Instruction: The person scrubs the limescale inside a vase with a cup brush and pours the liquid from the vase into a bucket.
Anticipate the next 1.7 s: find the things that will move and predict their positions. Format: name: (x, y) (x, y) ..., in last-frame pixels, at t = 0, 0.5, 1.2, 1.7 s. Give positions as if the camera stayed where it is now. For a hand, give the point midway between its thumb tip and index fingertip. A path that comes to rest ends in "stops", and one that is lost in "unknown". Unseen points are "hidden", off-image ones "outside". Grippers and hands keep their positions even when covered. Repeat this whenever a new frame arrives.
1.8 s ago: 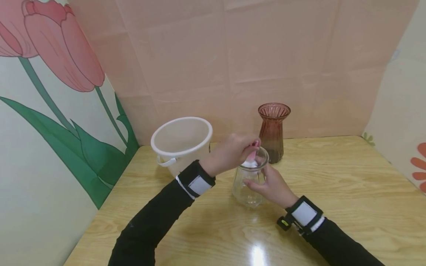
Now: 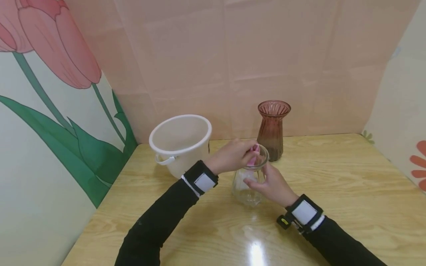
pink-handled cup brush with white sponge head: (250, 168) (251, 171) (251, 168) (250, 157)
left hand: (267, 154) (267, 153) (268, 146) (264, 136)

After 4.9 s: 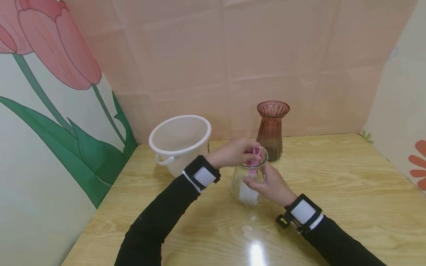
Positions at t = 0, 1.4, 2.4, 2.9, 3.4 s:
pink-handled cup brush with white sponge head: (253, 172) (254, 167) (251, 151) (245, 141) (248, 146)
left hand: (271, 159) (270, 155) (262, 141) (254, 129) (259, 134)

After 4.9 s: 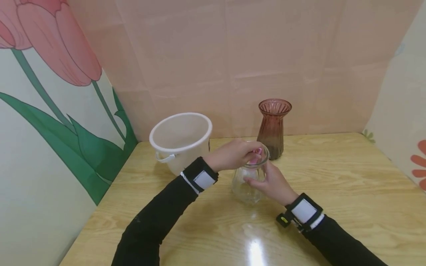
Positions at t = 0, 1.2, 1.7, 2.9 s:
pink-handled cup brush with white sponge head: (252, 164) (249, 169) (249, 164) (247, 137)
left hand: (271, 156) (269, 154) (269, 147) (259, 116)

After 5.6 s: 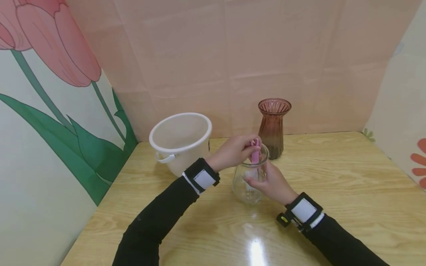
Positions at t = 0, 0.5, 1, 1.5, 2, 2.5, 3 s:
pink-handled cup brush with white sponge head: (254, 163) (254, 163) (254, 161) (251, 155) (248, 145) (246, 142) (250, 148)
left hand: (271, 149) (270, 148) (267, 146) (263, 139) (258, 128) (256, 123) (262, 131)

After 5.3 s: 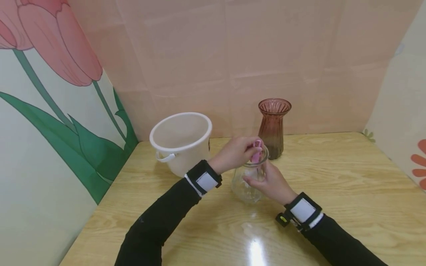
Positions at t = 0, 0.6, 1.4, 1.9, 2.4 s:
pink-handled cup brush with white sponge head: (254, 163) (253, 162) (252, 155) (251, 149) (250, 146)
left hand: (271, 150) (272, 150) (270, 146) (268, 139) (267, 135)

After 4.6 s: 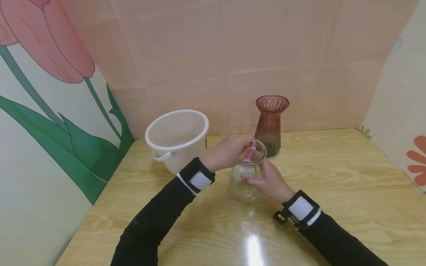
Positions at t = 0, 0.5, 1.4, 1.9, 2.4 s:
pink-handled cup brush with white sponge head: (247, 161) (247, 162) (248, 166) (248, 161) (247, 152)
left hand: (263, 149) (263, 150) (264, 149) (264, 143) (261, 133)

